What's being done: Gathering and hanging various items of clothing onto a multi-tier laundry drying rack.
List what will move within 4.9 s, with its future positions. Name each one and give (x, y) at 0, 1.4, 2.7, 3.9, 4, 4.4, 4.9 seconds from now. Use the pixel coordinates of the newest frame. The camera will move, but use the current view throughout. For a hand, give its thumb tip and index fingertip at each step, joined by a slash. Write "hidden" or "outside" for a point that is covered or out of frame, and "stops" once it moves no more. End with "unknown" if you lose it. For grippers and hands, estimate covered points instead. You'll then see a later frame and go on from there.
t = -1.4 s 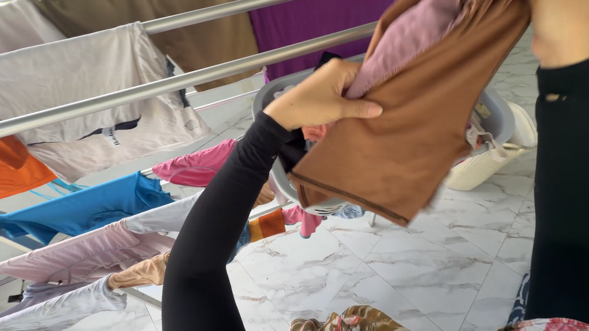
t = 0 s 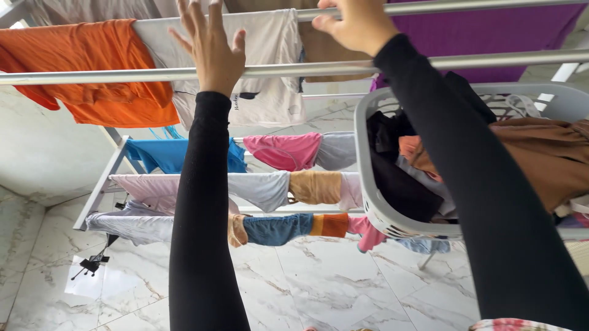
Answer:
white T-shirt: (253, 64) (253, 64) (398, 14) (571, 124) (572, 127) (537, 144) (537, 144)
left hand: (243, 31)/outside (249, 57)/outside outside (411, 154)/(401, 127) (403, 150)/(394, 124) (311, 116)/(301, 91) (155, 65)/(142, 46)
right hand: (317, 19)/(324, 7) (266, 7)/(259, 3) (420, 44)/outside (521, 154)/(509, 140) (529, 154)/(515, 138) (478, 113)/(488, 90) (224, 24)/(223, 12)

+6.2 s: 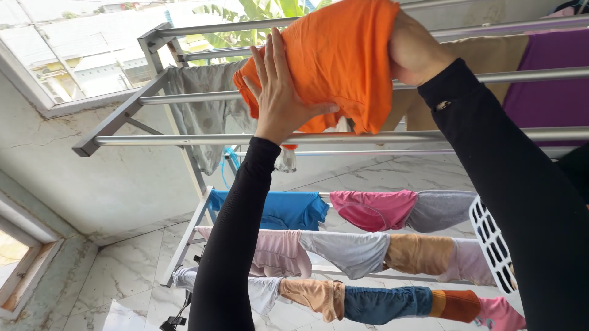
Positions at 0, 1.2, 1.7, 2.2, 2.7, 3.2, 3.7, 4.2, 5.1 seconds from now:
orange T-shirt: (327, 64) outside outside outside outside (556, 211) stops
purple cloth: (552, 87) (552, 87) (552, 87) (552, 87) (552, 87) (552, 87) (552, 87) (552, 87) (570, 95)
left hand: (338, 109)/(272, 33) outside outside outside outside (577, 117)/(562, 79) (474, 86)/(458, 54) (466, 90)/(453, 61) (470, 96)/(452, 71)
right hand: (367, 15)/(347, 19) outside outside outside outside outside (510, 67)/(502, 49) (497, 49)/(495, 46) (506, 39)/(502, 37)

